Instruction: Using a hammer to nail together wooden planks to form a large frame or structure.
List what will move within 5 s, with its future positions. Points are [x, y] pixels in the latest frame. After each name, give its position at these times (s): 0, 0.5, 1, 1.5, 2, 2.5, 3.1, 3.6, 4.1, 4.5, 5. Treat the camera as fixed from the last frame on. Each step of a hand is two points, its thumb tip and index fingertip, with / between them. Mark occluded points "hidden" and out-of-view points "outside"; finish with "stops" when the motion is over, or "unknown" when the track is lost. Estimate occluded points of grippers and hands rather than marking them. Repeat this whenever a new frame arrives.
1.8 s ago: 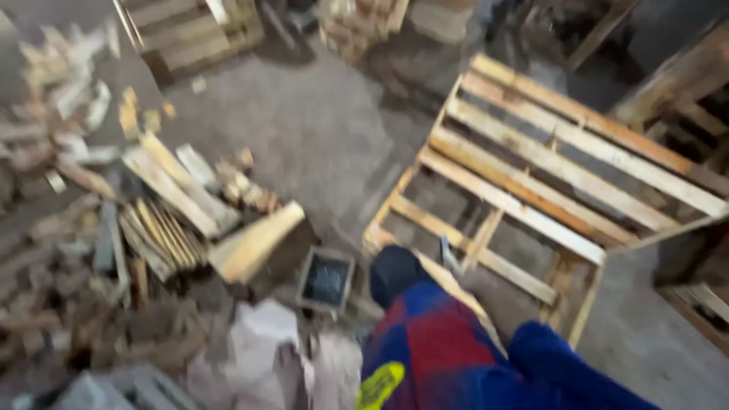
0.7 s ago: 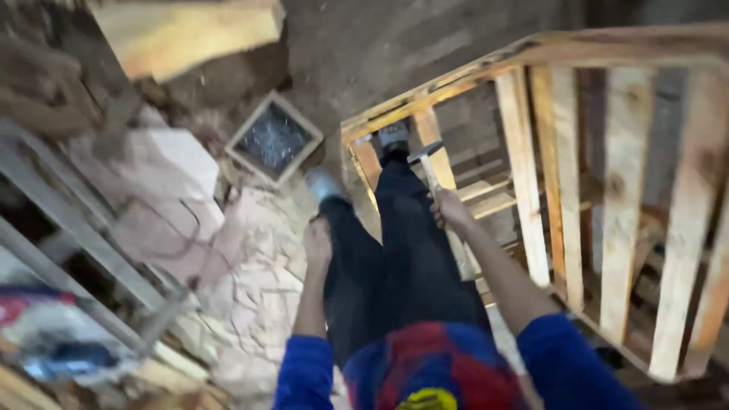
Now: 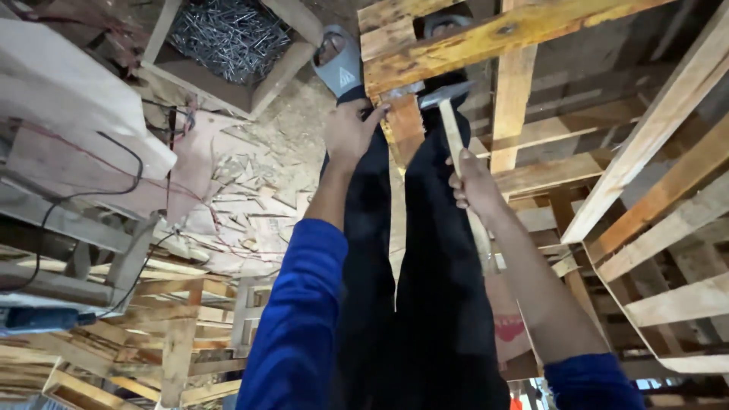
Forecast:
hammer with wooden handle: [457, 148] [459, 144] [447, 144] [440, 55] [412, 38] [456, 10] outside [512, 66] [501, 78] [498, 78] [482, 69]
left hand: [388, 106]/[372, 110] [357, 99]/[356, 105] [376, 67]/[374, 62] [379, 65]/[381, 54] [377, 58]/[378, 50] [369, 85]/[359, 78] [392, 141]/[380, 143] [394, 131]/[384, 137] [340, 98]/[347, 99] [327, 29]/[346, 38] [372, 41]/[370, 31]
right hand: [465, 152]/[451, 165] [465, 168]/[463, 164] [448, 168]/[458, 162] [452, 100]/[458, 102] [448, 68]/[459, 63] [511, 77]/[515, 81] [530, 74]/[533, 67] [520, 90]/[527, 87] [521, 105]/[536, 118] [520, 105]/[528, 123] [512, 97]/[523, 114]

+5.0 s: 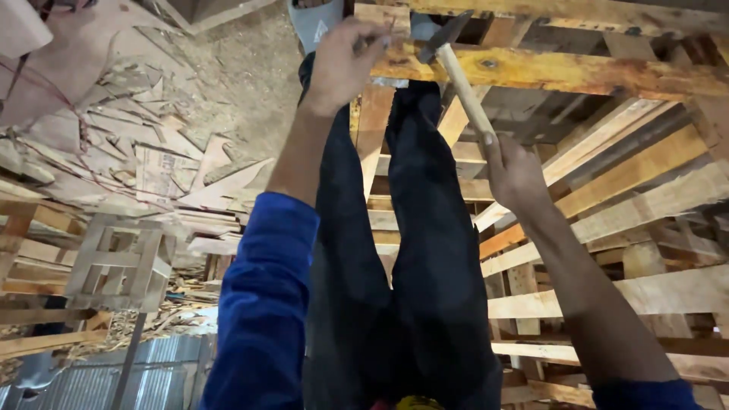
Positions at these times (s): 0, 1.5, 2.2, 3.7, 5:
hammer with wooden handle: [469, 102] [590, 50] [564, 52] [465, 110] [562, 42]
left hand: [385, 39]/[385, 27] [381, 50]/[381, 42] [310, 79]/[322, 86] [377, 57]/[379, 47] [371, 75]/[370, 63]
right hand: [488, 137]/[488, 151] [497, 126]/[503, 148] [569, 46]/[556, 66] [481, 144]/[485, 173] [509, 111]/[517, 107]

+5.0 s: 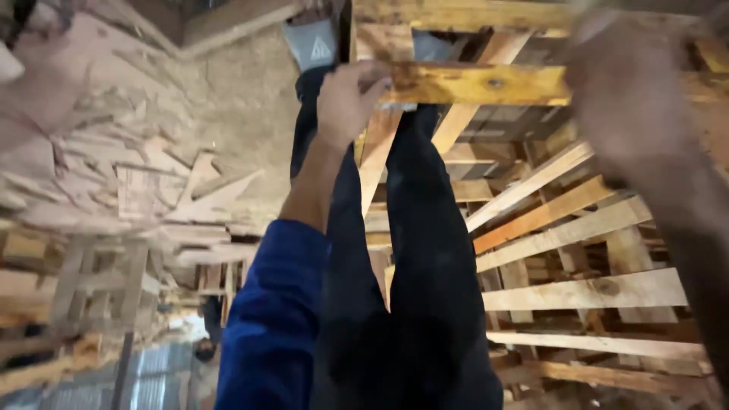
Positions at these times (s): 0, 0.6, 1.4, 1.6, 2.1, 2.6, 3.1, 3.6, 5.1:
hammer with wooden handle: [592, 40] [648, 96] [463, 116] [484, 76] [519, 81] [477, 90] [539, 57] [464, 168] [407, 159]
left hand: [385, 69]/[384, 56] [326, 93]/[334, 104] [369, 89]/[359, 74] [369, 86]/[356, 72] [368, 91]/[355, 77] [368, 92]/[354, 79] [371, 87]/[360, 76] [318, 105]/[334, 119] [354, 145]/[340, 140]
right hand: [533, 110]/[539, 105] [633, 69]/[613, 102] [506, 117]/[493, 158] [513, 94]/[490, 135] [531, 102]/[514, 136] [519, 107]/[526, 138] [564, 101]/[544, 114] [473, 185]/[484, 167] [410, 169]/[427, 161]

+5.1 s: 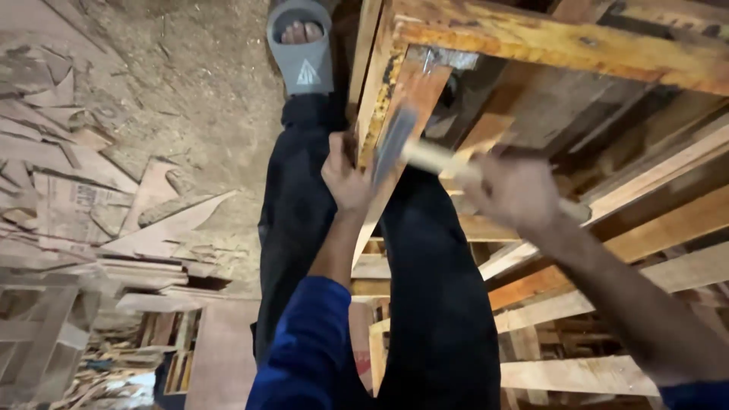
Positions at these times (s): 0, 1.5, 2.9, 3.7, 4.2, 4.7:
hammer with wooden handle: [453, 166] [349, 190] [464, 188] [472, 137] [441, 127] [443, 139]
left hand: [377, 141]/[353, 137] [381, 144]/[357, 135] [368, 109]/[353, 112] [380, 156]/[345, 131] [397, 166]/[350, 129] [398, 166]/[349, 129]
right hand: [460, 180]/[484, 170] [373, 206]/[363, 210] [463, 205]/[453, 200] [473, 159]/[482, 146] [442, 144]/[458, 117] [455, 36]/[458, 31]

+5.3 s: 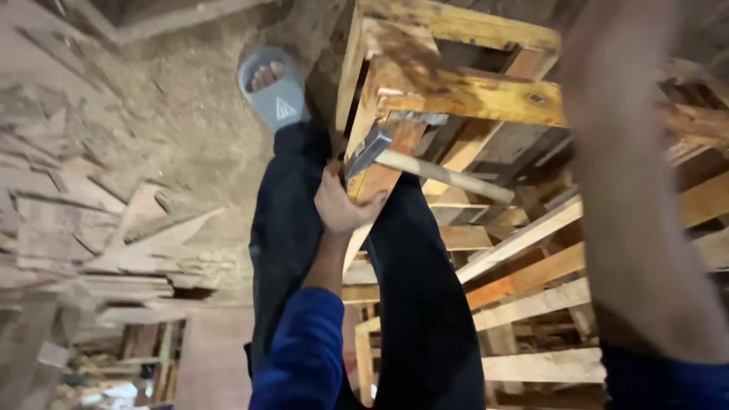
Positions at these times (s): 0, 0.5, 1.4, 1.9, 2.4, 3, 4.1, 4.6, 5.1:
hammer with wooden handle: [427, 170] [405, 183] [435, 157] [436, 211] [442, 162] [434, 156] [421, 147] [420, 140] [405, 155]
left hand: [387, 191]/[339, 158] [383, 190]/[343, 160] [385, 191]/[342, 160] [386, 185]/[342, 154] [389, 193]/[342, 158] [391, 193]/[341, 159] [381, 186]/[342, 155] [261, 103]/[280, 114] outside
right hand: [519, 59]/[512, 33] [409, 199]/[417, 178] [432, 181]/[444, 175] [440, 201]/[446, 184] [428, 172]/[447, 158] [440, 151]/[454, 138] [422, 171]/[435, 144] [428, 159]/[448, 152] [409, 168]/[423, 148]

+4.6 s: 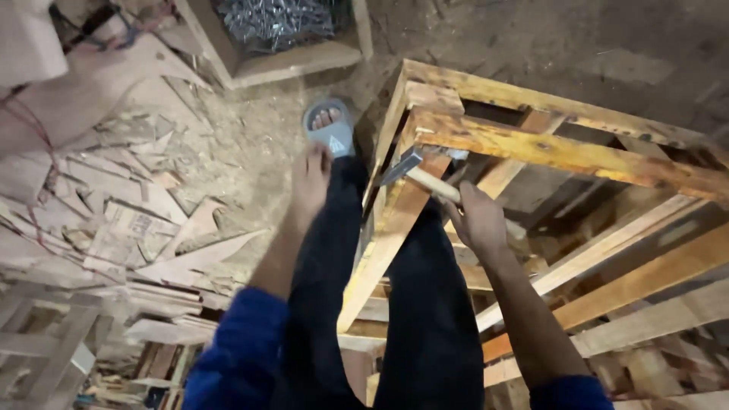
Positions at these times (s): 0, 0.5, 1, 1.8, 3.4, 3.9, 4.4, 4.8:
hammer with wooden handle: [437, 186] [424, 198] [417, 206] [447, 197] [462, 183] [478, 194] [509, 249] [464, 197]
left hand: [317, 145]/[330, 155] [387, 30]/[380, 22] [372, 0]/[372, 3] [422, 127]/[432, 120] unknown
right hand: [443, 201]/[459, 197] [427, 209]/[440, 195] [421, 226]/[431, 214] [452, 225]/[464, 210] [456, 207]/[455, 204] [455, 215]/[450, 210] [485, 262]/[474, 242] [457, 227]/[453, 224]

